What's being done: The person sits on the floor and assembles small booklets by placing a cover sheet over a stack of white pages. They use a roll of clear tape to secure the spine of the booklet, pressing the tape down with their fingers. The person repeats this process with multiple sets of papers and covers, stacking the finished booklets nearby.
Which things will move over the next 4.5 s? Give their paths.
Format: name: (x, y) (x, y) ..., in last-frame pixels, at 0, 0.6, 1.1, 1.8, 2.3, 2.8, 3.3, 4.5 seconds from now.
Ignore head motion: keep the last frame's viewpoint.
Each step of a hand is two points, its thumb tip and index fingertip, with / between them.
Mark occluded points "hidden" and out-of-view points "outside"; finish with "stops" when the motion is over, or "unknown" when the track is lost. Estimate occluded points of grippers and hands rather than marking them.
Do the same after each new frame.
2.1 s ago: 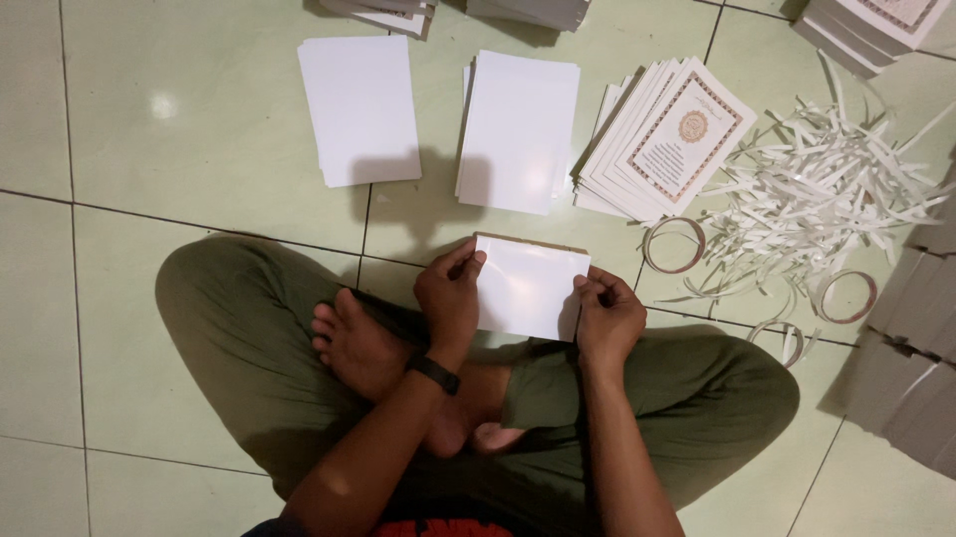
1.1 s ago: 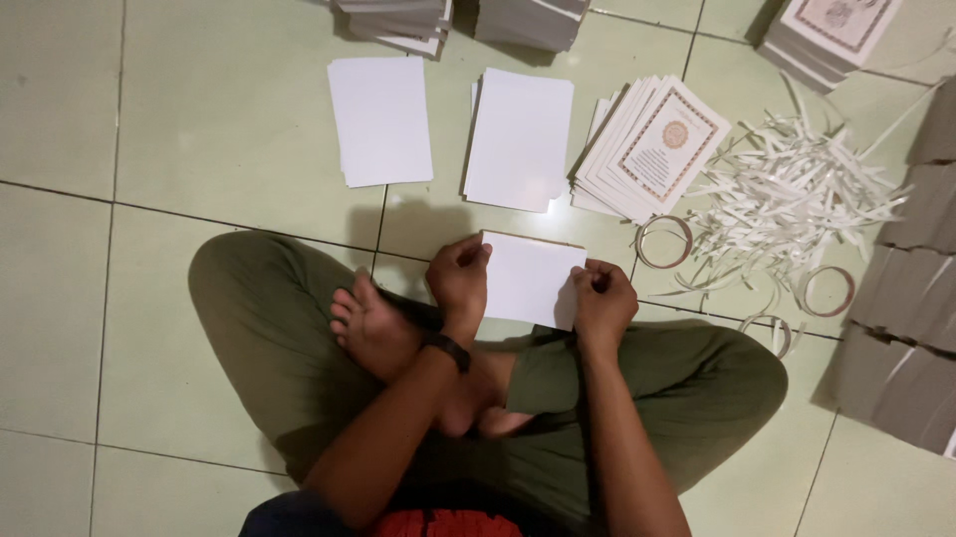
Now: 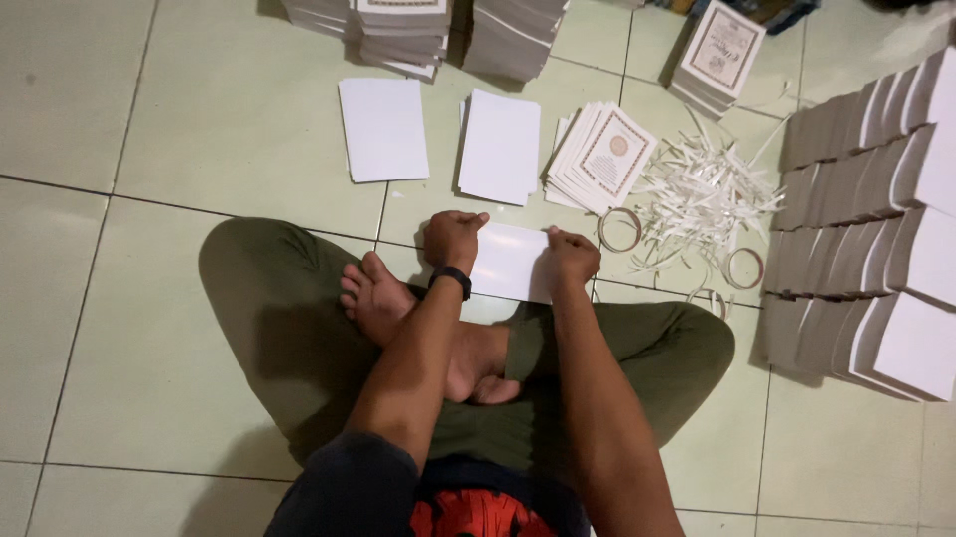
white-covered booklet: (512, 263) (544, 234) (562, 237) (564, 238) (550, 243) (539, 237) (535, 239) (500, 246)
left hand: (488, 223)/(478, 226) (496, 238)/(491, 214) (531, 241)/(538, 213) (528, 231)/(523, 218) (496, 209)/(516, 212) (484, 204)/(521, 207) (477, 206)/(524, 209) (480, 204)/(513, 215)
right hand: (549, 230)/(556, 239) (572, 241)/(591, 201) (568, 255)/(600, 208) (565, 264)/(583, 255) (558, 284)/(580, 256) (518, 311)/(517, 303) (527, 308)/(526, 310) (475, 310)/(477, 292)

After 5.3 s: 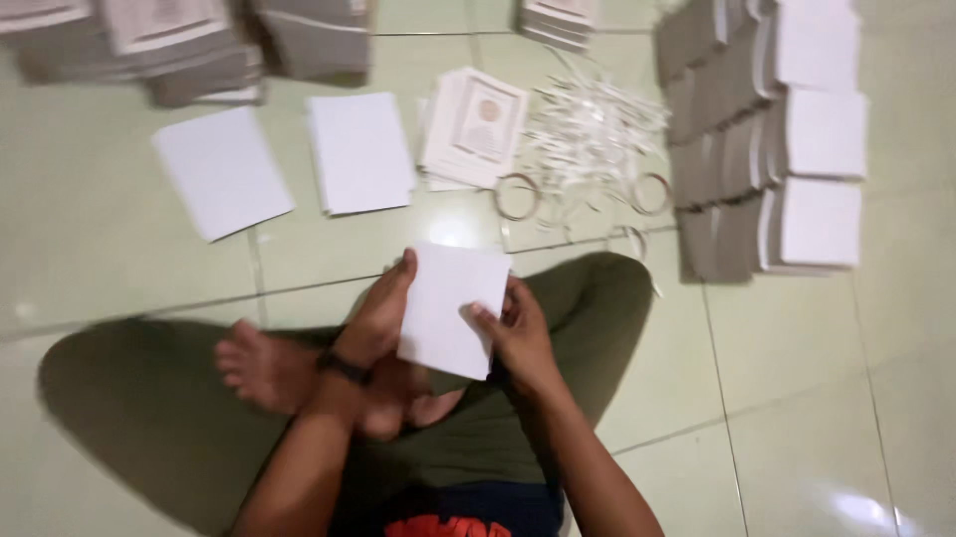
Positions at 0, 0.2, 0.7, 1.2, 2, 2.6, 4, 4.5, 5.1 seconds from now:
white-covered booklet: (453, 309) (491, 330) (656, 316) (795, 229) (805, 226) (824, 199) stops
short stack of printed booklets: (557, 21) (557, 21) (557, 21) (557, 21) (557, 21) (557, 21) outside (412, 12) (413, 9)
left hand: (418, 245)/(419, 258) (493, 304)/(491, 287) (669, 321)/(650, 282) (808, 246)/(762, 216) (786, 261)/(763, 234) (430, 291)/(391, 322) (421, 260)/(386, 299) stops
right hand: (478, 314)/(492, 283) (538, 322)/(544, 294) (734, 330)/(740, 312) (863, 240)/(895, 241) (890, 243)/(876, 258) unknown

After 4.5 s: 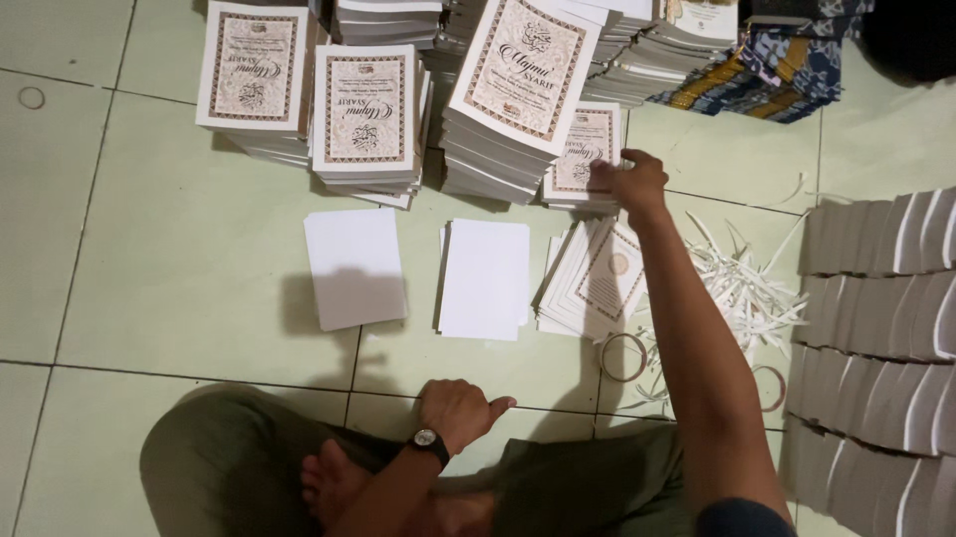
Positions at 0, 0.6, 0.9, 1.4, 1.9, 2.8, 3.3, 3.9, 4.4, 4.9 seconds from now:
booklet with ornate printed border: (583, 149) (580, 150) (615, 186) outside outside outside outside outside outside outside
left hand: (515, 405)/(467, 433) (515, 406)/(466, 430) (512, 419)/(470, 436) (537, 489)/(517, 465) outside outside outside outside outside outside
right hand: (592, 168)/(625, 159) (604, 166)/(618, 165) (638, 188)/(670, 174) (629, 491)/(662, 475) outside outside outside outside outside outside

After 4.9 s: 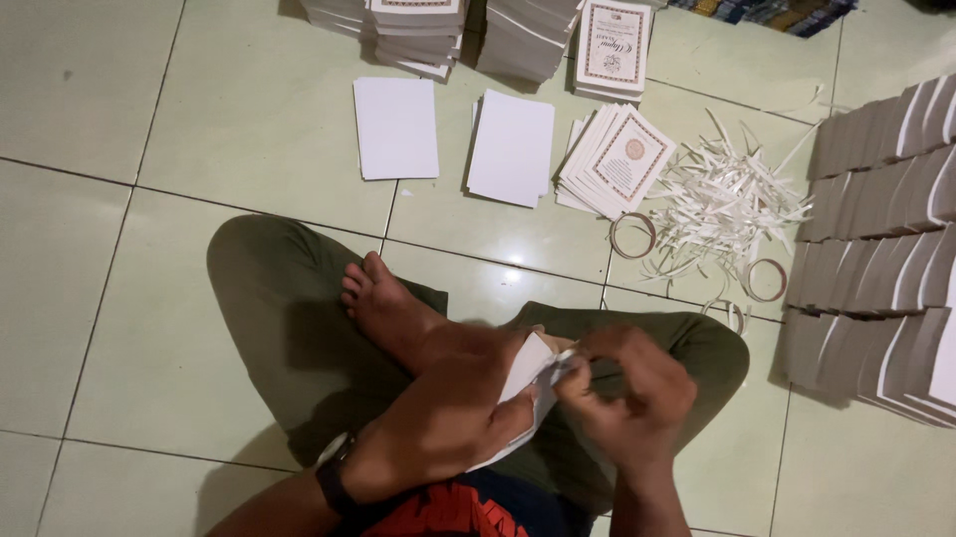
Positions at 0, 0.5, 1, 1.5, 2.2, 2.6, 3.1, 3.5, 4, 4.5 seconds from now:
booklet with ornate printed border: (523, 391) (546, 315) (550, 256) (489, 252) stops
white cover sheet set: (396, 128) (396, 128) (396, 128) (396, 128) (387, 128) (393, 140) (525, 291) (535, 304) (525, 341) (512, 363)
white tape backing strip: (563, 365) (702, 267) (681, 273) (678, 270) (666, 273) (667, 276) hidden hidden hidden hidden
left hand: (537, 402)/(538, 332) (491, 294)/(492, 274) (504, 246)/(500, 237) (484, 214)/(475, 213) (427, 189)/(429, 159) (369, 181)/(383, 169) (481, 304)/(501, 294) (461, 284)/(458, 234) (499, 361)/(501, 271) (489, 337)/(483, 321)
right hand: (584, 359)/(581, 365) (740, 265)/(735, 267) (729, 261)/(726, 268) (721, 255)/(727, 249) (710, 254)/(716, 253) (707, 259)/(710, 257) (655, 279)/(614, 254) (580, 320)/(601, 294) (590, 323)/(593, 319) (627, 342)/(573, 323)

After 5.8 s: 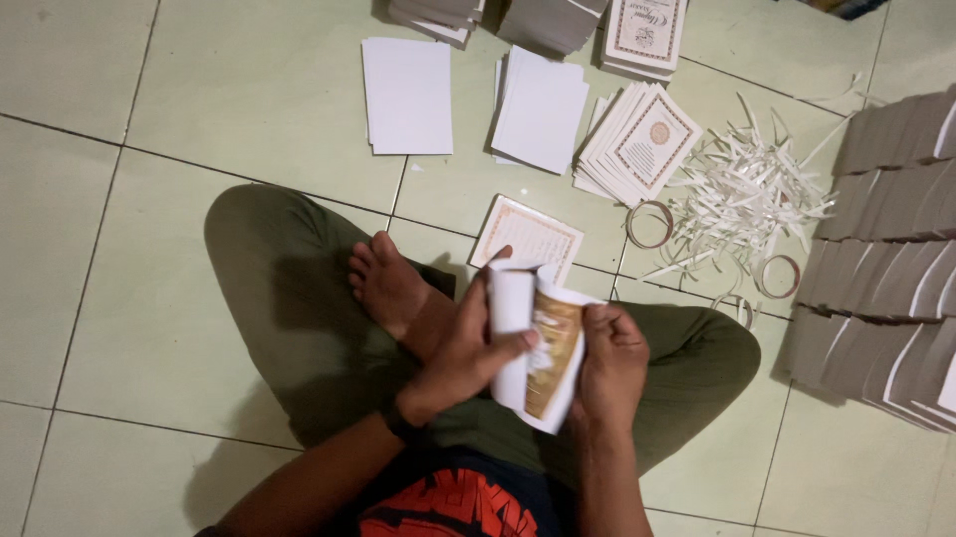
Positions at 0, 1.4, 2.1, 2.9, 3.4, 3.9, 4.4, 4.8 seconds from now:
booklet with ornate printed border: (527, 240) (527, 240) (527, 240) (547, 147) (549, 135) (553, 131) stops
white cover sheet set: (535, 346) (540, 286) (526, 253) (531, 237) stops
left hand: (544, 347)/(508, 251) (478, 271)/(510, 247) (502, 231)/(488, 239) (492, 217)/(486, 209) (494, 212)/(489, 206) stops
right hand: (598, 315)/(590, 326) (577, 326)/(589, 303) (565, 258)/(561, 233) (579, 241)/(587, 234) (577, 237)/(585, 233) stops

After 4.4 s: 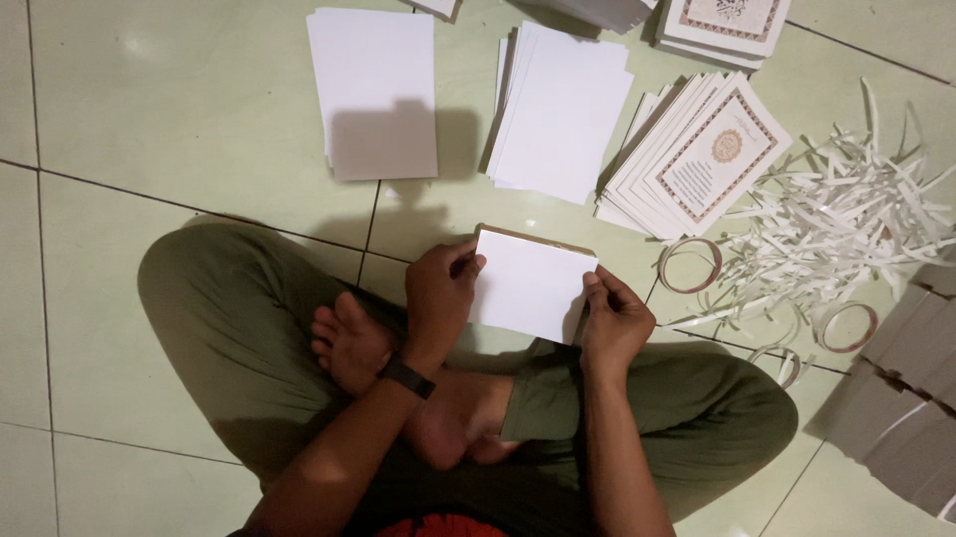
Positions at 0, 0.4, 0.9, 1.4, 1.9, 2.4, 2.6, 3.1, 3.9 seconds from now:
booklet with ornate printed border: (532, 282) (532, 282) (532, 282) (532, 285) (527, 286) (529, 292) (524, 296) (522, 300) (554, 359)
white cover sheet set: (532, 286) (532, 287) (532, 287) (532, 289) (527, 288) (529, 289) (524, 293) (523, 298) (548, 351)
left hand: (483, 262)/(476, 249) (483, 263)/(477, 250) (484, 263)/(478, 250) (485, 263)/(478, 251) (479, 266)/(474, 249) (522, 266)/(479, 258) (516, 268)/(481, 260) (485, 262)/(479, 267) (498, 317)/(507, 289)
right hand: (592, 282)/(600, 278) (591, 282)/(600, 278) (592, 281)/(600, 278) (590, 280)/(599, 278) (591, 283)/(600, 279) (527, 261)/(596, 277) (531, 263)/(593, 279) (597, 272)/(595, 287) (565, 377)/(599, 389)

